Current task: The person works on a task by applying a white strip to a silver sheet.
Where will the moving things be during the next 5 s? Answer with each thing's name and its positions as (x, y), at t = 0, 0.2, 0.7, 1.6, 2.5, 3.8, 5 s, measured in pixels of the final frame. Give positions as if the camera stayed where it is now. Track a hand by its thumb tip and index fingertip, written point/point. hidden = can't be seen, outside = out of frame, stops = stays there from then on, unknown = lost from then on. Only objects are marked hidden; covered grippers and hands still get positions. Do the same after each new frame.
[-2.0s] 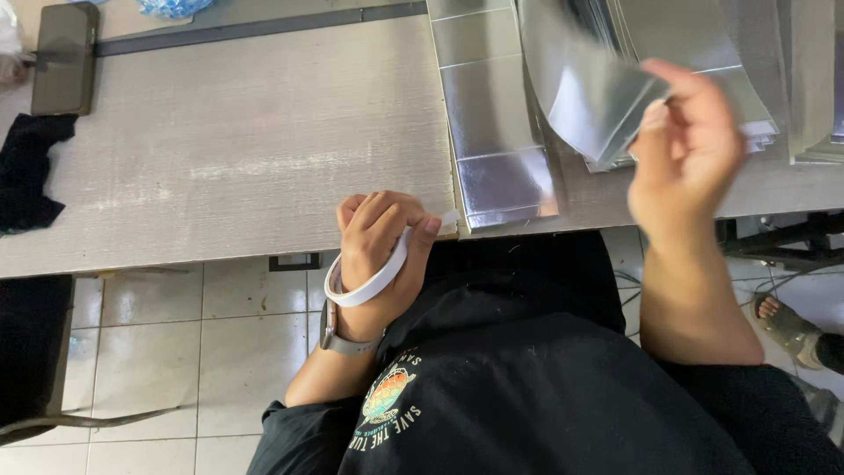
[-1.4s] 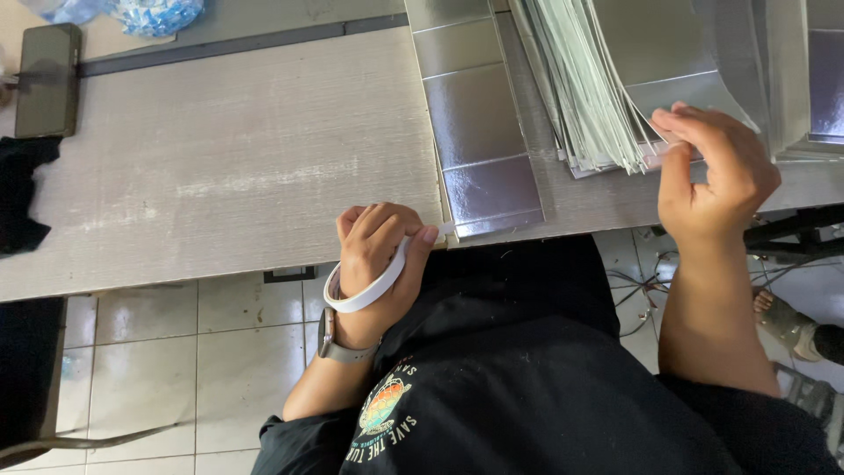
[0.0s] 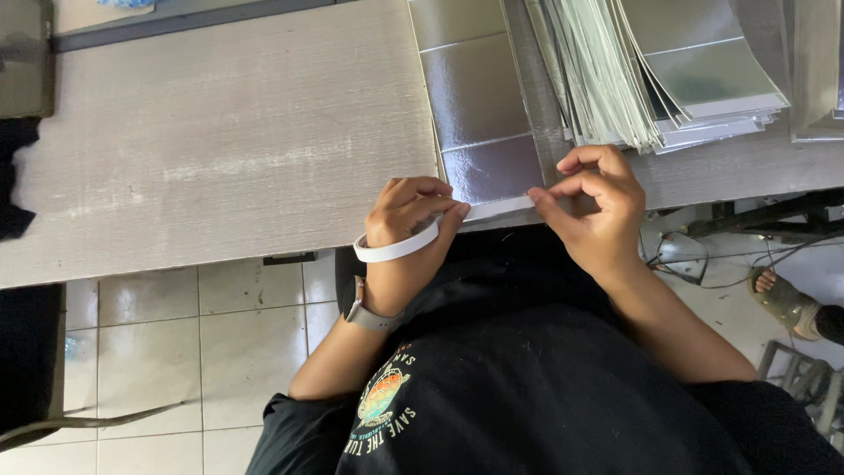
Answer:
white tape roll: (397, 243) (397, 244) (397, 243) (397, 245) (375, 259) (365, 274) (420, 274)
silver foil sheet: (475, 88) (475, 88) (475, 88) (475, 88) (475, 88) (763, 26) (680, 21)
left hand: (467, 205)/(458, 207) (467, 205)/(457, 206) (467, 206)/(458, 206) (466, 208)/(458, 210) (442, 217)/(427, 233) (433, 227)/(424, 244) (514, 262)/(495, 234)
right hand: (531, 185)/(551, 197) (530, 186)/(551, 196) (529, 187)/(550, 197) (548, 185)/(578, 173) (455, 202)/(422, 157) (835, 80)/outside (524, 246)/(532, 245)

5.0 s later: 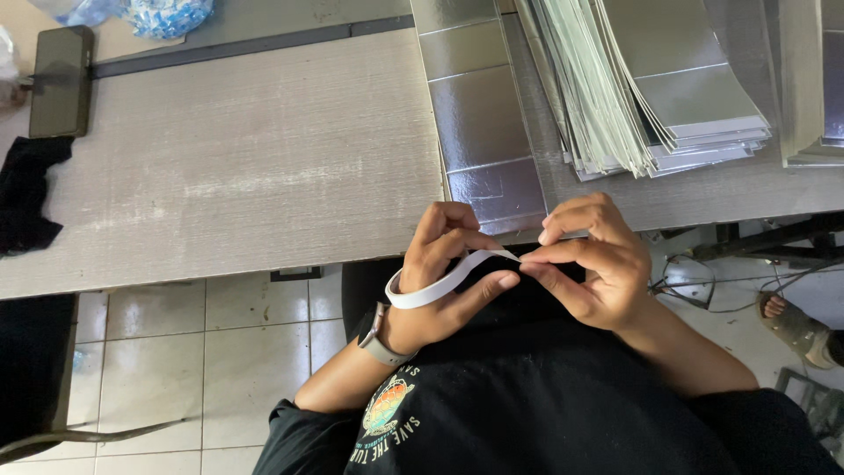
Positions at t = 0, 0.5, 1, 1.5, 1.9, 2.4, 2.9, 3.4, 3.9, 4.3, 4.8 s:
white tape roll: (425, 285) (403, 263) (398, 261) (397, 256) (398, 257) (398, 256) (398, 257) (398, 254) (394, 261) (338, 323) (402, 297)
left hand: (513, 275)/(496, 248) (482, 255)/(460, 226) (464, 220)/(456, 228) (474, 225)/(447, 241) (474, 224)/(449, 240) (474, 224)/(450, 239) (475, 227)/(450, 240) (473, 227)/(451, 242) (450, 229)/(441, 238) (397, 243)/(397, 254) (474, 248)/(463, 256)
right hand: (524, 261)/(532, 259) (565, 202)/(570, 213) (549, 189)/(567, 210) (526, 206)/(547, 220) (527, 206)/(546, 219) (526, 206)/(545, 219) (541, 200)/(564, 208) (512, 207)/(528, 183) (466, 223)/(437, 169) (471, 223)/(448, 165) (495, 220)/(486, 194)

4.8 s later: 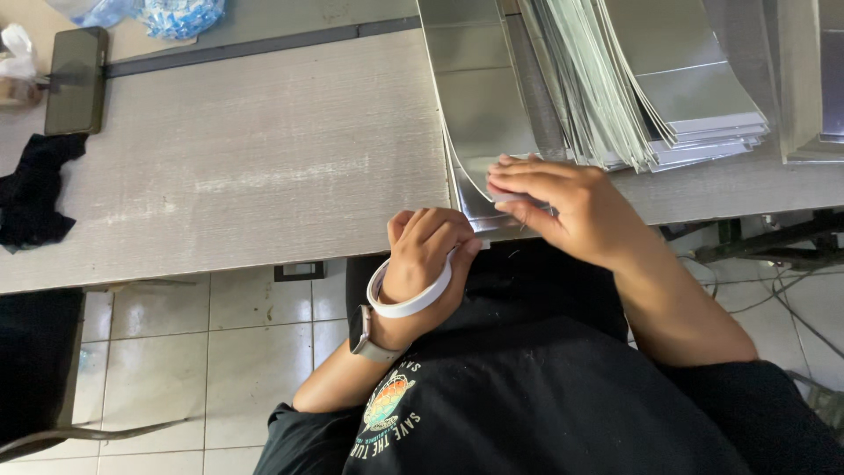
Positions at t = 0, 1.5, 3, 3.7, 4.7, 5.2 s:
white tape roll: (409, 288) (412, 276) (410, 287) (412, 266) (402, 249) (402, 247)
silver foil sheet: (477, 95) (640, 60) stops
left hand: (480, 240)/(469, 248) (480, 232)/(458, 205) (500, 241)/(466, 219) (494, 255)/(455, 184) (469, 222)/(462, 227) (467, 221)/(462, 227)
right hand: (500, 214)/(491, 189) (546, 222)/(558, 188) (524, 219)/(531, 200) (560, 203)/(568, 208) (529, 199)/(544, 205) (529, 201)/(544, 206)

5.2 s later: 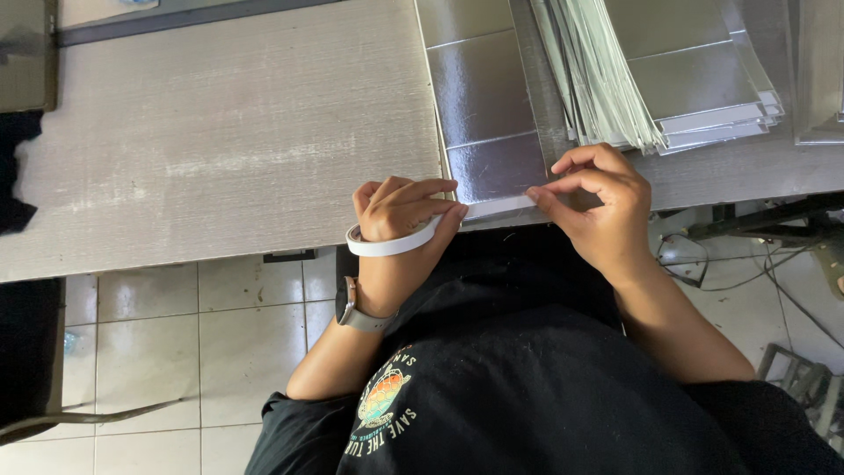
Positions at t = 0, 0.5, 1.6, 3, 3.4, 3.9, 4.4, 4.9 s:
white tape roll: (392, 237) (392, 238) (394, 240) (408, 283) (410, 280) (414, 287) (417, 258) (400, 240)
silver foil sheet: (480, 84) (480, 84) (480, 84) (582, 38) (711, 24) (682, 34) stops
left hand: (461, 209)/(456, 215) (463, 210)/(457, 214) (463, 223)/(458, 214) (484, 249)/(470, 256) (482, 245)/(472, 251) (508, 261)/(489, 251) (499, 270)/(493, 222) (472, 209)/(462, 208)
right hand: (527, 186)/(544, 190) (527, 185)/(543, 190) (471, 197)/(441, 144) (648, 127)/(663, 138) (724, 110)/(709, 116) (576, 231)/(573, 212) (532, 244)/(537, 245) (539, 190)/(558, 204)

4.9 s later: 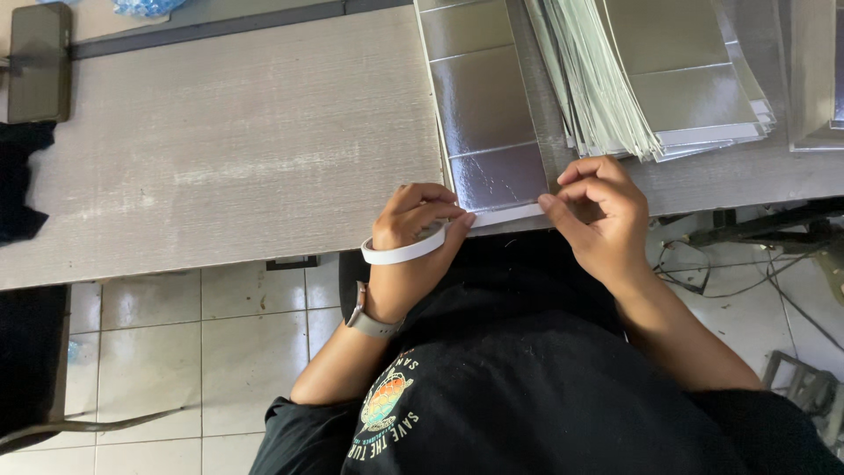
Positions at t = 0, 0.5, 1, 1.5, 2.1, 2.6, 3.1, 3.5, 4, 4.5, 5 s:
white tape roll: (404, 245) (404, 246) (403, 245) (405, 249) (401, 246) (393, 273) (369, 289) (411, 291) (416, 283) (424, 294) (426, 290)
silver foil sheet: (481, 92) (481, 92) (481, 92) (481, 92) (481, 92) (481, 92) (478, 92) (477, 91) (776, 41) (664, 43) (664, 43)
left hand: (474, 215)/(464, 214) (470, 213)/(462, 214) (470, 214)/(463, 215) (470, 217)/(462, 217) (471, 233)/(461, 219) (457, 228)/(443, 239) (447, 246)/(429, 247) (495, 263)/(477, 257) (495, 255)/(477, 248) (511, 266)/(494, 259) (510, 281)/(502, 259)
right hand: (539, 196)/(558, 210) (537, 193)/(555, 207) (536, 194)/(555, 207) (562, 185)/(589, 203) (471, 210)/(440, 155) (466, 208)/(427, 161) (478, 238)/(483, 162) (510, 203)/(497, 164) (800, 127)/(787, 115) (681, 187)/(664, 160) (524, 277)/(534, 275)

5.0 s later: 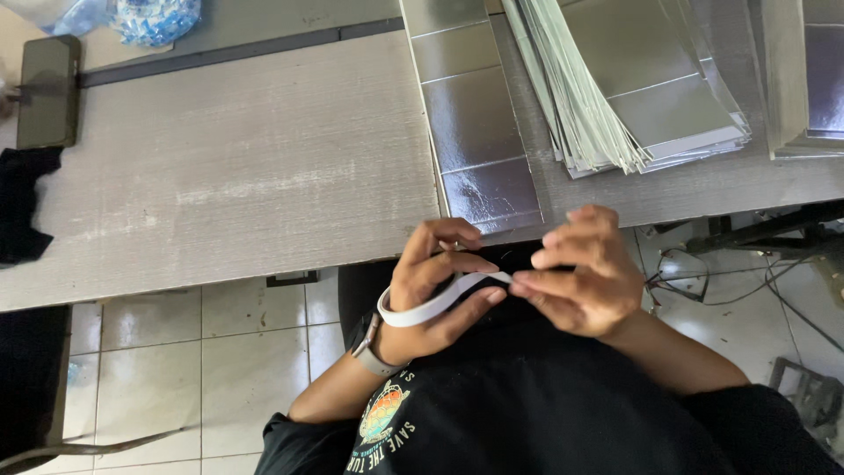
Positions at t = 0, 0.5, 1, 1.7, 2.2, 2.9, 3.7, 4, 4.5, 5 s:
white tape roll: (418, 301) (398, 277) (399, 263) (381, 269) (296, 241) (311, 259) (307, 255) stops
silver foil sheet: (472, 112) (472, 112) (472, 112) (472, 112) (468, 113) (472, 97) (503, 86) (522, 66) (536, 38) (503, 51)
left hand: (498, 290)/(490, 269) (474, 289)/(464, 237) (463, 225)/(457, 224) (451, 234)/(440, 240) (301, 198)/(307, 205) (338, 203)/(335, 215) (333, 196)/(333, 211) stops
right hand: (514, 286)/(523, 284) (536, 262)/(547, 261) (523, 206)/(547, 221) (526, 221)/(539, 226) (487, 234)/(490, 190) (547, 201)/(576, 155) (556, 199)/(590, 160) (573, 197)/(610, 170) (591, 197)/(632, 177) (532, 210)/(531, 212)

